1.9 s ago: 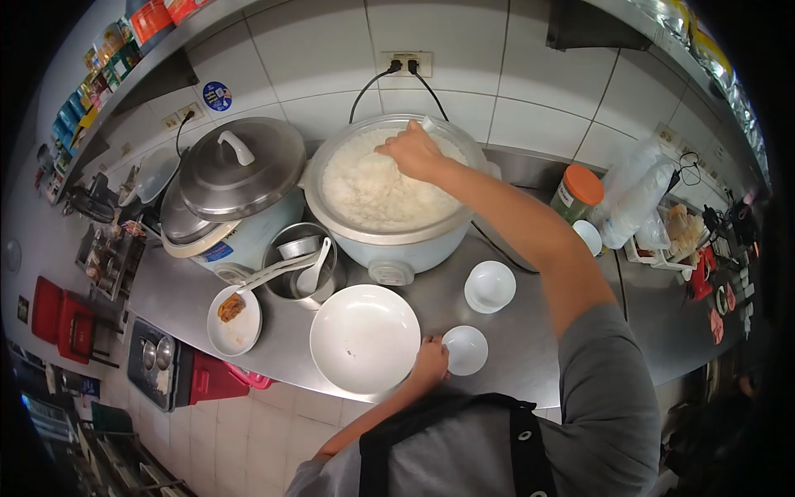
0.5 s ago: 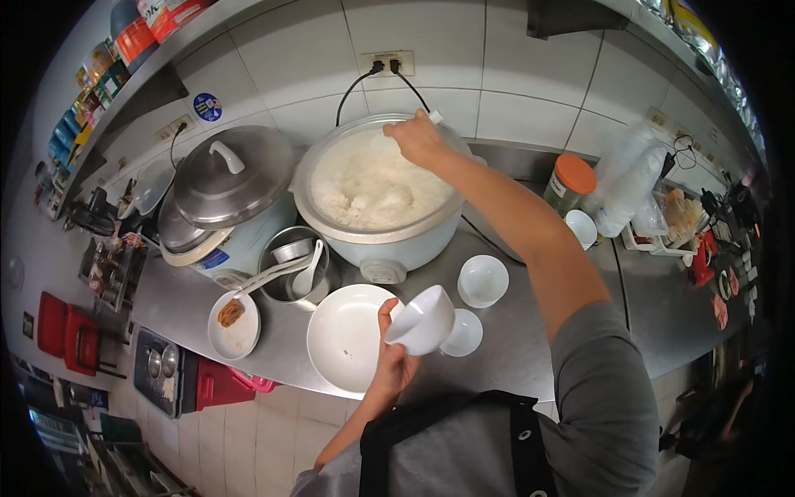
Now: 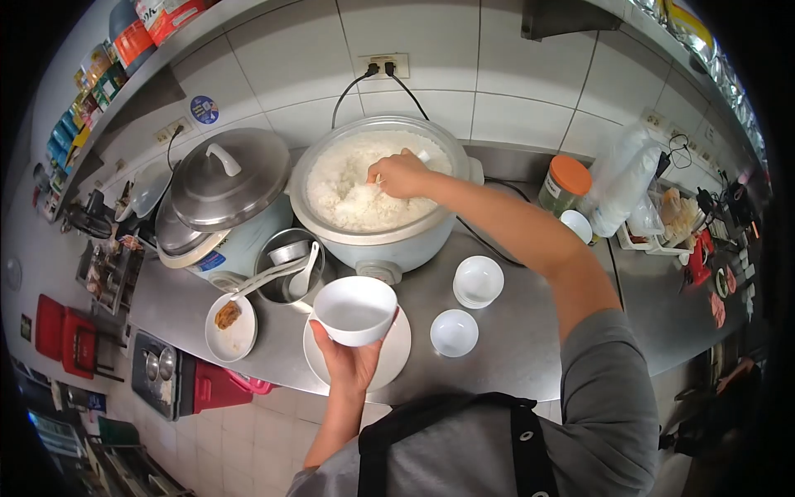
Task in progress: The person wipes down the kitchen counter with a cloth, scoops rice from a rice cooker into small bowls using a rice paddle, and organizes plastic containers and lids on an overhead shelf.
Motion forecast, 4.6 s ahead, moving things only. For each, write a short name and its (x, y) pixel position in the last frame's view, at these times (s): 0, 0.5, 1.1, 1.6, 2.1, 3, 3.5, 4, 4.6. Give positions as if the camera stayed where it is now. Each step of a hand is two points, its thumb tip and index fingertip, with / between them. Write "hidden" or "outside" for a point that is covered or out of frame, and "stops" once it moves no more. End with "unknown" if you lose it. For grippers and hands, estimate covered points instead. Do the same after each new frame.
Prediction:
white plastic rice paddle: (376, 189) (365, 138) (337, 170) (369, 130) (368, 167) (351, 155) (359, 136) (343, 169) (394, 145)
small white bowl: (355, 311) (327, 199) (332, 190) (279, 237) (282, 236) (346, 175) (341, 184) (300, 167) (282, 171)
left hand: (305, 320)/(346, 285) (282, 185)/(321, 175) (298, 180)/(330, 160) (252, 234)/(285, 212) (253, 233)/(286, 210) (319, 159)/(350, 145) (305, 171)/(342, 157) (255, 172)/(301, 151) (237, 179)/(270, 156)
right hand: (389, 185)/(374, 185) (385, 135)/(374, 128) (353, 157)/(342, 158) (381, 125)/(371, 125) (384, 160)/(372, 160) (377, 155)/(353, 147) (380, 139)/(368, 127) (376, 157)/(360, 155) (406, 141)/(398, 143)

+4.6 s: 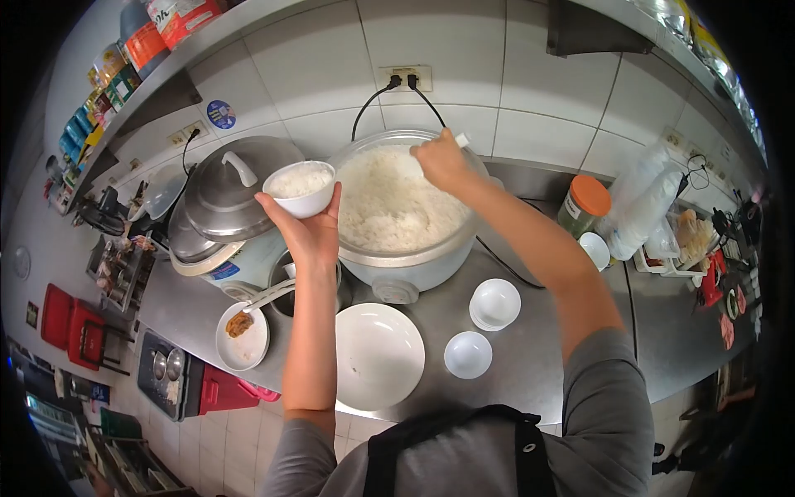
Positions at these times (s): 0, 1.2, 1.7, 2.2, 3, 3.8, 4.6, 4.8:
white plastic rice paddle: (416, 163) (416, 179) (408, 168) (432, 161) (402, 179) (395, 220) (403, 159) (401, 166)
small white bowl: (301, 189) (349, 217) (397, 189) (357, 178) (368, 186) (302, 230) (377, 190) (384, 188)
left hand: (253, 197)/(288, 172) (308, 200)/(345, 197) (354, 164)/(400, 166) (321, 176)/(344, 159) (329, 182)/(363, 165) (256, 234)/(297, 210) (336, 177)/(369, 173) (348, 171)/(378, 170)
right hand: (428, 159)/(420, 161) (438, 178)/(428, 168) (440, 192)/(417, 176) (430, 185)/(429, 159) (416, 193)/(400, 167) (417, 216)/(395, 218) (423, 178)/(409, 157) (425, 193)/(403, 171)

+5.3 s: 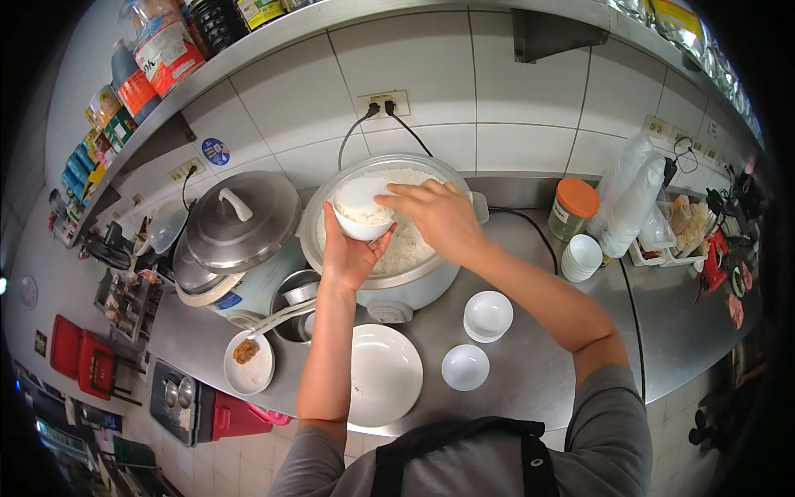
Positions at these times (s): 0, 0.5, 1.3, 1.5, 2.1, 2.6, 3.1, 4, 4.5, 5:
white plastic rice paddle: (371, 193) (382, 161) (404, 210) (387, 206) (398, 249) (385, 271) (397, 297) (383, 238) (382, 215) (372, 255)
small white bowl: (364, 215) (367, 212) (350, 216) (355, 220) (347, 238) (358, 277) (386, 318) (346, 334) (331, 287) (354, 279)
left hand: (323, 203)/(369, 199) (329, 205)/(374, 198) (314, 217)/(350, 196) (316, 223)/(349, 199) (321, 257)/(337, 225) (311, 292)/(344, 257) (336, 309)/(379, 293) (295, 333)/(345, 313) (287, 290)/(329, 269) (306, 278)/(346, 258)
right hand: (413, 211)/(384, 200) (409, 175)/(388, 162) (407, 220)/(405, 192) (398, 231)/(394, 201) (394, 276)/(405, 237) (407, 312)/(396, 278) (438, 317)/(412, 300) (402, 235)/(394, 236) (398, 215)/(388, 208) (408, 270)/(386, 256)

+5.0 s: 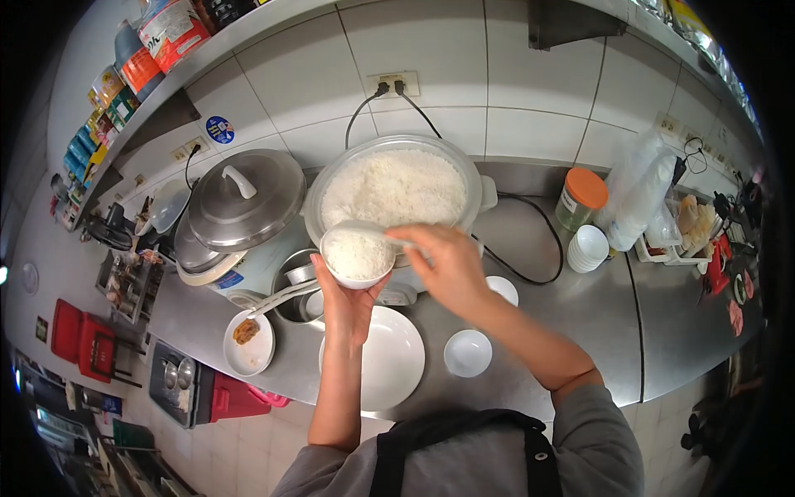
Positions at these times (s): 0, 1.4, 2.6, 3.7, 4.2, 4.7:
white plastic rice paddle: (379, 232) (408, 276) (569, 310) (588, 319) (596, 283) (458, 185)
small white bowl: (359, 257) (383, 298) (539, 305) (544, 332) stops
left hand: (310, 255)/(351, 236) (326, 289)/(375, 270) (504, 285)/(543, 285) (493, 314)/(491, 313) (440, 331)/(443, 331) (365, 237)/(376, 220)
right hand: (416, 249)/(394, 233) (439, 291)/(425, 277) (588, 338)/(584, 321) (589, 329)/(592, 324) (597, 297)/(600, 290) (477, 192)/(465, 177)

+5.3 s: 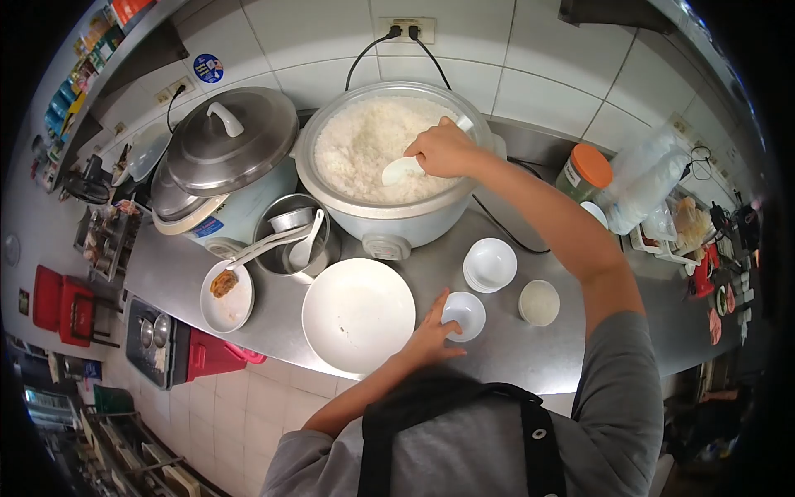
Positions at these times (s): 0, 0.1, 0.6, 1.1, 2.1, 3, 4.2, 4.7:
white plastic rice paddle: (407, 168) (410, 171) (412, 178) (396, 119) (384, 163) (402, 105) (380, 88) (394, 158)
small white bowl: (462, 317) (462, 316) (450, 298) (376, 192) (294, 257) (380, 150) (326, 189) (286, 218)
left hand: (462, 349)/(459, 331) (463, 348)/(455, 335) (457, 323)/(447, 310) (323, 185)/(367, 160) (245, 266)/(283, 228) (339, 126)/(390, 111) (282, 182)/(326, 153) (242, 235)/(294, 196)
right hand: (431, 157)/(412, 162) (434, 161)/(414, 165) (430, 168)/(416, 166) (417, 117)/(403, 113) (394, 156)/(376, 161) (428, 121)/(415, 104) (395, 91)/(380, 78) (412, 150)/(390, 155)

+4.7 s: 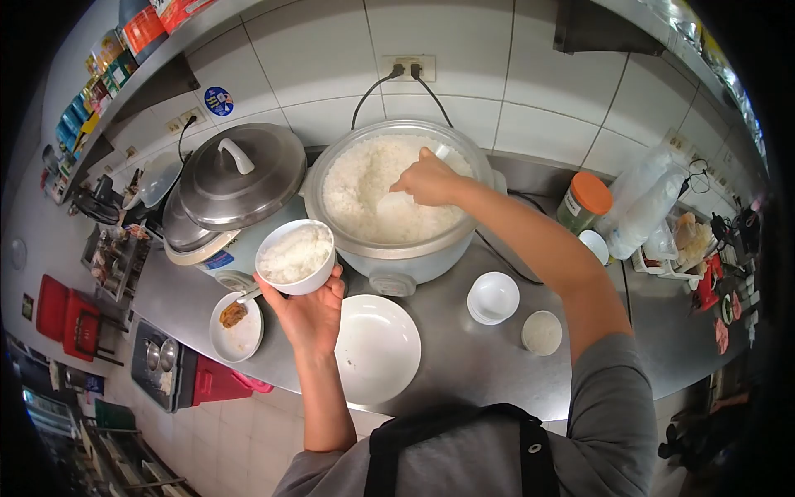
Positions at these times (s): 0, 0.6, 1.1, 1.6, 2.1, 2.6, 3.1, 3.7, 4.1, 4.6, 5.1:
white plastic rice paddle: (399, 199) (414, 186) (405, 177) (398, 173) (419, 134) (386, 203) (411, 178) (428, 211) (394, 152) (424, 124) (407, 156)
small white bowl: (296, 257) (334, 232) (390, 203) (385, 201) (370, 190) (355, 211) (298, 267) (322, 268) (367, 203) (374, 185) (375, 200)
left hand: (255, 274)/(304, 239) (294, 241)/(324, 213) (347, 194)/(380, 176) (341, 195)/(375, 172) (324, 194)/(363, 166) (332, 233)/(355, 197) (260, 296)/(282, 251) (281, 289)/(313, 251) (322, 211)/(355, 183) (327, 185)/(369, 164) (329, 197)/(372, 177)
right hand: (416, 190)/(395, 196) (436, 183)/(415, 173) (444, 203)/(412, 181) (445, 185)/(410, 171) (444, 165)/(413, 135) (401, 253)/(389, 205) (428, 170)/(406, 170) (440, 204)/(416, 202) (420, 167)/(406, 146) (450, 154)/(434, 122) (437, 185)/(410, 166)

